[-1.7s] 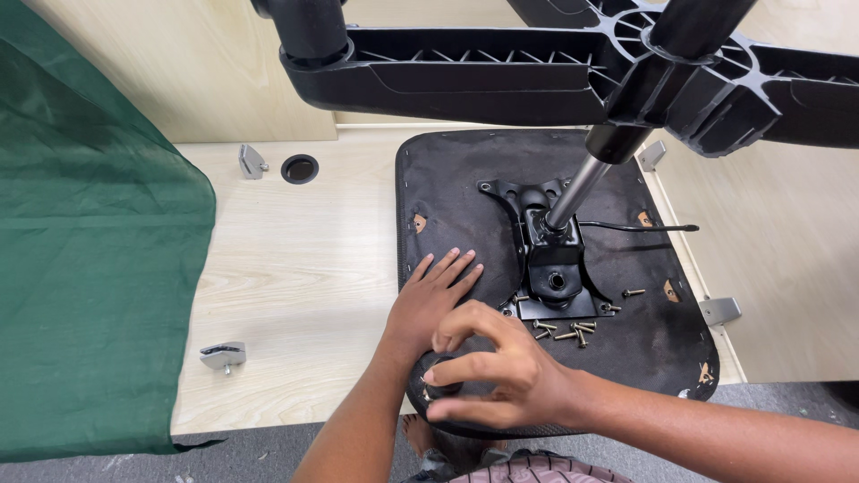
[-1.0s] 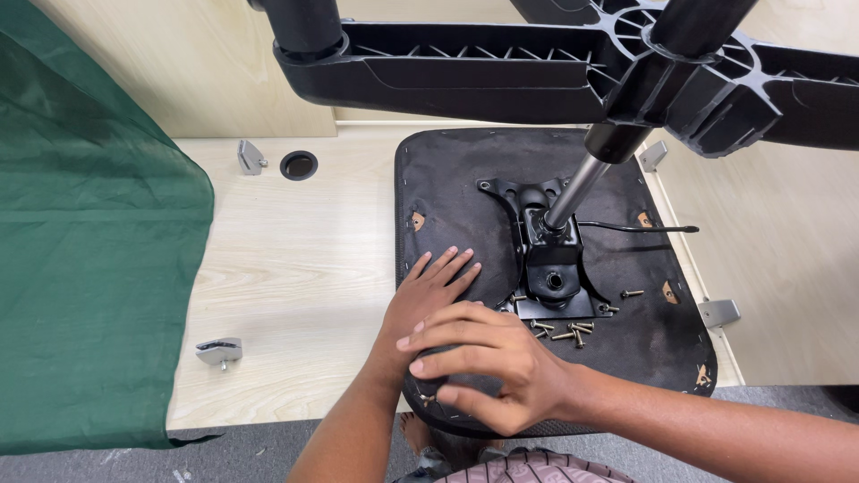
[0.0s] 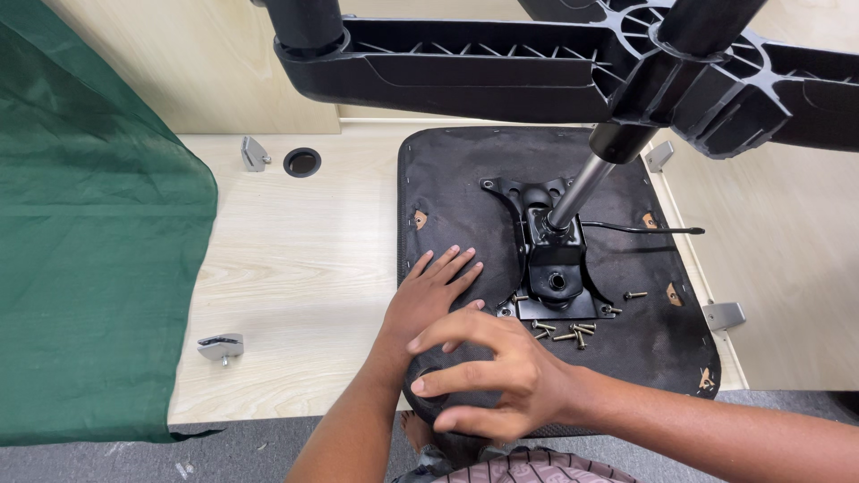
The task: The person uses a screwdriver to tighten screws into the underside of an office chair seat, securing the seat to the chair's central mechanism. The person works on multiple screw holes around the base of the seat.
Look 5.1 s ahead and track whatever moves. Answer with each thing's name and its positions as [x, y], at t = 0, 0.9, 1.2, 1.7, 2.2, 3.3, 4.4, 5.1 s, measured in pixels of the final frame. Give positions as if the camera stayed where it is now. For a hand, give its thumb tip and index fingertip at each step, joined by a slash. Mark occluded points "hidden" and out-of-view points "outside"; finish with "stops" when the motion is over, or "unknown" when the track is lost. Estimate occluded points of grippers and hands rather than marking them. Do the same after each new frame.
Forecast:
black-handled screwdriver: [432, 372] [432, 376] [431, 380] [434, 381] [437, 376] [443, 388] [449, 358] [479, 276]
left hand: [487, 305]/[481, 265] [486, 304]/[479, 267] [485, 304]/[480, 266] [486, 302]/[480, 265] [484, 302]/[481, 265] [483, 305]/[480, 266] [481, 303]/[482, 266] [457, 281]/[456, 242]
right hand: [443, 423]/[428, 389] [436, 430]/[420, 395] [448, 408]/[425, 390] [453, 399]/[430, 376] [452, 394]/[436, 371] [462, 415]/[449, 383] [468, 354]/[463, 326] [476, 219]/[479, 199]

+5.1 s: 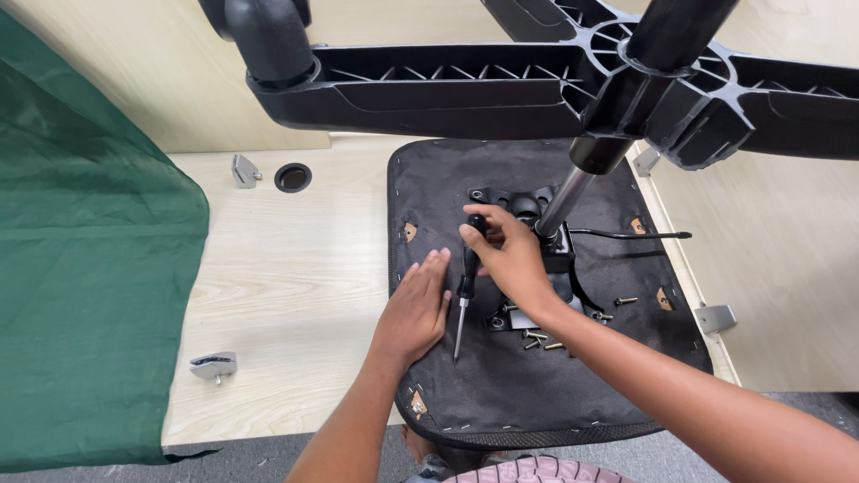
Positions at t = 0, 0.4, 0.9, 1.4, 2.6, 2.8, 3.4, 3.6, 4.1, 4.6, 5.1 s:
black-handled screwdriver: [467, 284] [454, 296] stops
left hand: [447, 289]/[444, 251] [440, 297]/[450, 257] [440, 299]/[464, 266] stops
right hand: [462, 229]/[464, 209] [452, 241]/[453, 222] [421, 402]/[439, 383] [408, 424]/[428, 404] [424, 410]/[428, 395] [416, 414]/[423, 396] [421, 411]/[408, 396] [418, 425]/[414, 406] [413, 415]/[424, 385] [421, 409]/[419, 393] [425, 428]/[422, 406]

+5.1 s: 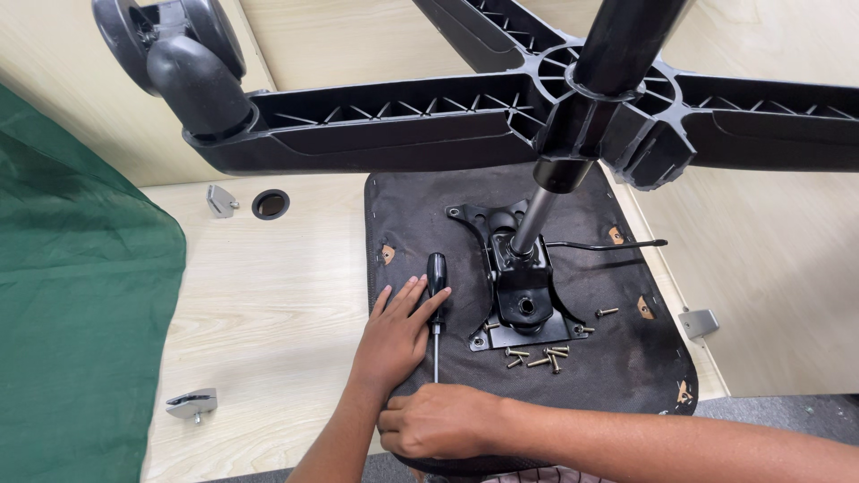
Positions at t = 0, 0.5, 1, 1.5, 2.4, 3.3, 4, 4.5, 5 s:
right hand: [410, 462]/[407, 439] [396, 469]/[396, 437] [403, 439]/[410, 423] [406, 441]/[405, 424] [411, 475]/[400, 455] [410, 446]/[405, 430] [406, 438]/[404, 420] [405, 447]/[402, 433] [402, 462]/[382, 429]

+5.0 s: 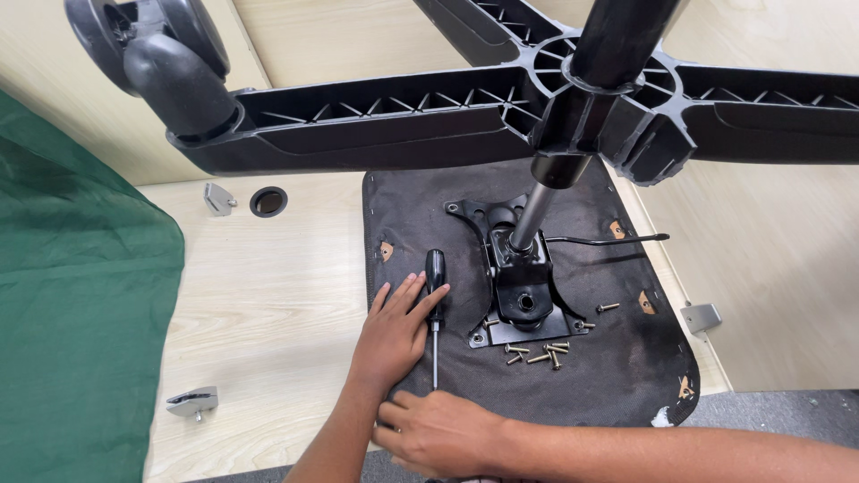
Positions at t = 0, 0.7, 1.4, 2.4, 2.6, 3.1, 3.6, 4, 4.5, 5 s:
left hand: [423, 317]/[446, 285] [421, 318]/[446, 285] [421, 319]/[444, 284] [421, 318]/[444, 284] [421, 318]/[444, 283] [422, 318]/[444, 283] [422, 318]/[445, 284] [423, 318]/[444, 284] [423, 320]/[446, 286] [450, 331]/[459, 301]
right hand: [400, 462]/[380, 429] [407, 454]/[408, 440] [404, 442]/[401, 427] [404, 445]/[398, 432] [404, 454]/[399, 443] [397, 460]/[397, 432] [411, 444]/[406, 429] [419, 427]/[414, 413] [502, 349]/[498, 336] [521, 345]/[518, 333]

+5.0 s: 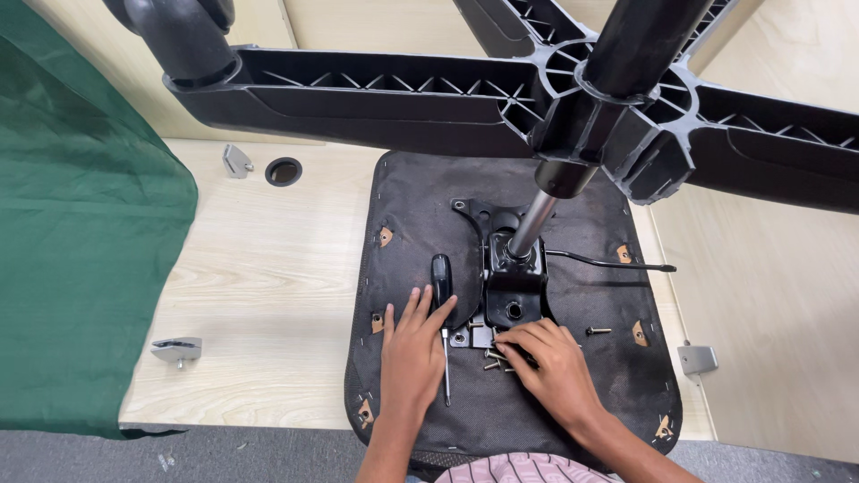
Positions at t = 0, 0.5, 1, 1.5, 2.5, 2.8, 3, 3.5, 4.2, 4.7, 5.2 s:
metal screw: hidden hidden hidden hidden hidden hidden hidden hidden [581, 316] [579, 334] [563, 341]
left hand: [436, 326]/[451, 297] [472, 349]/[469, 316] [470, 344]/[462, 336] [471, 352]/[462, 319] [479, 354]/[467, 344] [484, 364]/[475, 349] [487, 368]/[476, 352] [484, 367]/[477, 357] [483, 363]/[485, 332] [478, 362]/[480, 331] [476, 359]/[479, 330]
right hand: [504, 352]/[503, 340] [504, 359]/[501, 340] [606, 317]/[605, 307] [584, 344]/[582, 330] [576, 346]/[579, 334] [527, 381]/[526, 363] [529, 381]/[529, 367] [501, 376]/[501, 356] [577, 331]/[577, 320] [585, 344]/[582, 330] [566, 347]/[569, 339]

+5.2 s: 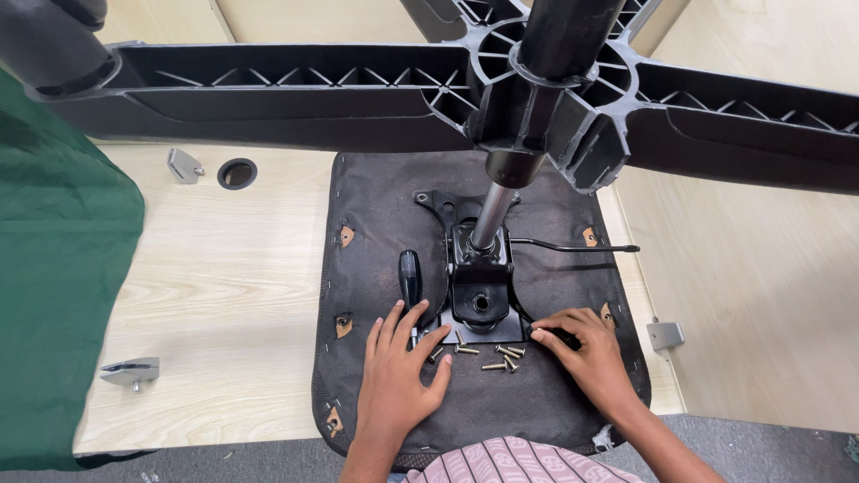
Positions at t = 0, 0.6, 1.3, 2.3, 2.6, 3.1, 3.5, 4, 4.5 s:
black-handled screwdriver: [412, 313] [412, 313] [413, 315] [511, 317] [578, 290] [617, 297] [605, 298] [595, 303] [594, 308]
left hand: [444, 359]/[445, 329] [445, 353]/[443, 324] [429, 335]/[409, 304] [505, 336]/[498, 312] [539, 337]/[529, 318] [549, 340]/[538, 324] stops
right hand: [536, 338]/[539, 329] [531, 339]/[537, 328] [533, 336]/[541, 314] [536, 275]/[516, 258] [622, 240]/[615, 242] [655, 256]/[661, 251] [627, 264]/[641, 254] [605, 270]/[639, 245] [600, 285]/[649, 246]

